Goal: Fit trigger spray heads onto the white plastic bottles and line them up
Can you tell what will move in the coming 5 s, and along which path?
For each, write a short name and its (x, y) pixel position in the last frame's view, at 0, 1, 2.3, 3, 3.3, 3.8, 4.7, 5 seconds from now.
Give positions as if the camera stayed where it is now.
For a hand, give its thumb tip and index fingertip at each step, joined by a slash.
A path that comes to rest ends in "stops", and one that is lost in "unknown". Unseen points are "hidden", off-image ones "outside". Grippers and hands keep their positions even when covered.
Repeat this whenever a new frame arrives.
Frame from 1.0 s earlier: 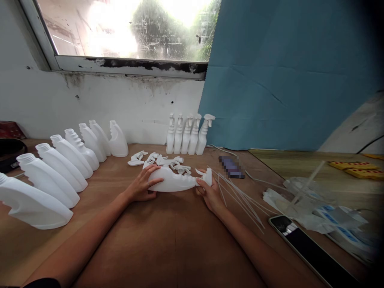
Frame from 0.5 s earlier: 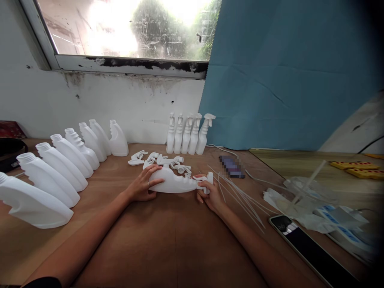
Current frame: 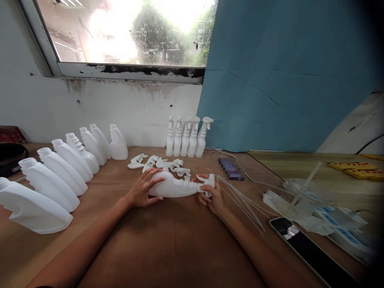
white plastic bottle: (172, 186) (159, 141) (162, 143) stops
white trigger spray head: (208, 185) (156, 119) (161, 121) stops
white trigger spray head: hidden hidden (166, 186) (176, 196) (175, 198) (175, 200) (178, 199) (178, 199)
thin translucent dip tube: hidden hidden hidden hidden hidden hidden (232, 196) (235, 184)
left hand: (161, 195)/(166, 178) (161, 145)/(155, 141) (163, 187)/(165, 180) (172, 202)/(176, 189) (174, 205)/(176, 194) (174, 207)/(177, 197) (173, 202)/(175, 195) (173, 203)/(177, 195)
right hand: (201, 187)/(199, 177) (187, 195)/(181, 192) (186, 192)/(182, 190) (179, 202)/(174, 194) (177, 203)/(175, 195) (176, 204)/(173, 199) (220, 184)/(220, 187) (221, 171)/(218, 167)

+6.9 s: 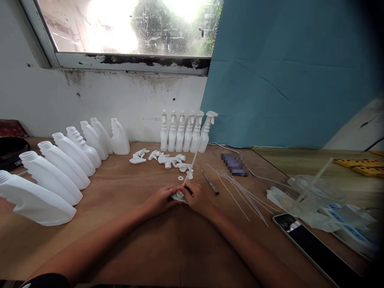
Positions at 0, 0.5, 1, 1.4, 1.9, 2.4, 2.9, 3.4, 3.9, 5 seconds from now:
white plastic bottle: (120, 138) (120, 138) (120, 133) (132, 136) (155, 169) (155, 173) (167, 185) stops
white trigger spray head: (180, 196) (181, 191) (195, 178) (211, 168) (238, 166) (220, 172) (199, 179) stops
thin translucent dip tube: (193, 162) (178, 173) (181, 178) (174, 152) (206, 164) hidden hidden hidden hidden hidden
left hand: (180, 203)/(184, 190) (180, 200)/(183, 187) (136, 141)/(120, 132) (137, 145)/(127, 134) (148, 179)/(151, 160) (150, 183)/(156, 166) (160, 195)/(171, 177) (159, 195)/(171, 177) (160, 195)/(171, 178) (163, 196)/(171, 178)
right hand: (180, 187)/(183, 193) (179, 193)/(180, 184) (192, 181)/(195, 179) (211, 170)/(209, 168) (240, 164)/(238, 169) unknown

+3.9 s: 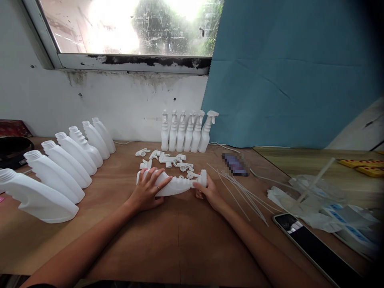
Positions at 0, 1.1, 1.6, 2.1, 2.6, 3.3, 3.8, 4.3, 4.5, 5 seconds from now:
white plastic bottle: (168, 185) (168, 185) (170, 185) (172, 188) (173, 184) (155, 134) (158, 136) stops
white trigger spray head: (200, 179) (200, 180) (203, 178) (207, 183) (212, 169) (154, 112) stops
white trigger spray head: (142, 152) (142, 152) (142, 152) (142, 152) (142, 152) (142, 152) (142, 152) (144, 152) (135, 156) (169, 180)
small white ring gasket: (181, 177) (181, 177) (181, 177) (181, 177) (181, 177) (181, 177) (181, 177) (184, 179) (186, 180) (189, 182)
left hand: (161, 195)/(172, 177) (163, 195)/(172, 177) (164, 195)/(172, 178) (166, 198)/(175, 180) (161, 175)/(164, 165) (155, 139)/(150, 136) (160, 141)/(153, 138) (146, 156)/(145, 153) (136, 159)/(136, 154) (166, 180)/(165, 175)
right hand: (193, 184)/(198, 177) (193, 184)/(197, 175) (196, 183)/(198, 170) (199, 185)/(194, 178) (210, 176)/(199, 165) (181, 196)/(178, 182) (181, 196)/(178, 183) (188, 188)/(181, 186) (188, 188)/(182, 187) (191, 184)/(189, 185)

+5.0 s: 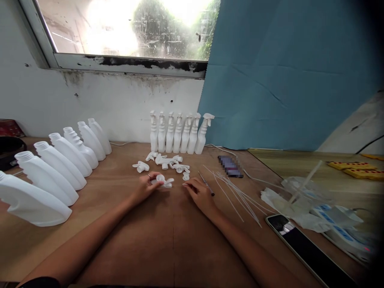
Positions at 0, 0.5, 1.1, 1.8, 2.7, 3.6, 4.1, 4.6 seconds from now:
white trigger spray head: (163, 182) (167, 193) (170, 196) (173, 197) stops
thin translucent dip tube: hidden hidden hidden hidden (218, 165) (204, 161) (190, 166) (195, 175)
small white ring gasket: (185, 184) (170, 190) hidden hidden hidden hidden hidden hidden
left hand: (162, 182)/(161, 177) (175, 198)/(176, 189) (170, 201)/(173, 194) (171, 202)/(174, 194) (171, 202)/(174, 192) (176, 204)/(181, 193) stops
right hand: (187, 185)/(184, 186) (177, 198)/(168, 191) (177, 201)/(168, 191) (177, 202)/(170, 194) (226, 171)/(224, 171) (185, 184)/(185, 183) (179, 190)/(179, 191) (181, 189)/(179, 190)

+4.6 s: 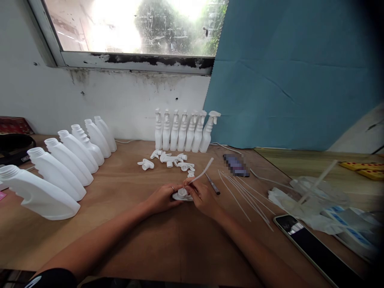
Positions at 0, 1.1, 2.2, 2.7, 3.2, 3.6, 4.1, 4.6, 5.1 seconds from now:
white plastic bottle: (44, 197) (44, 197) hidden (161, 162) (156, 164) (167, 174) (170, 178) stops
white trigger spray head: (182, 194) (183, 192) (206, 174) (238, 167) (236, 169) (212, 173) (205, 177) stops
thin translucent dip tube: (202, 173) (176, 165) (171, 149) (211, 156) (205, 161) (198, 175) hidden hidden hidden
right hand: (188, 187)/(186, 188) (183, 194)/(182, 185) (206, 172)/(199, 170) (234, 165)/(234, 164) (236, 168)/(235, 167) (208, 174)/(209, 168) (199, 178)/(201, 173) stops

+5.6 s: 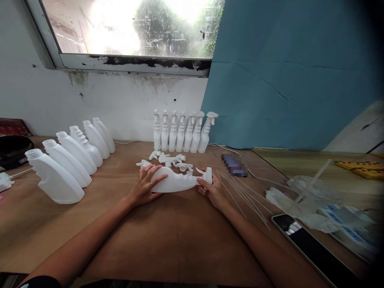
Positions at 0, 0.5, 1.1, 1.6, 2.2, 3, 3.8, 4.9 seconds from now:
white plastic bottle: (170, 181) (172, 184) (157, 168) (144, 139) (151, 136) stops
white trigger spray head: (206, 176) (208, 183) (188, 148) (139, 120) (151, 115) stops
white trigger spray head: (143, 163) (143, 163) (143, 163) (143, 163) (143, 163) (169, 180) (178, 191) (178, 192)
left hand: (161, 189)/(168, 174) (162, 191)/(168, 177) (144, 165)/(144, 157) (143, 148)/(139, 143) (153, 143)/(147, 140) (166, 189)/(170, 178) (172, 193)/(179, 184) (175, 198)/(180, 189)
right hand: (199, 179)/(201, 171) (202, 183)/(196, 174) (207, 179)/(197, 165) (187, 191)/(185, 181) (188, 189)/(189, 176) (195, 181)/(191, 170) (186, 193)/(179, 189) (205, 175)/(202, 175)

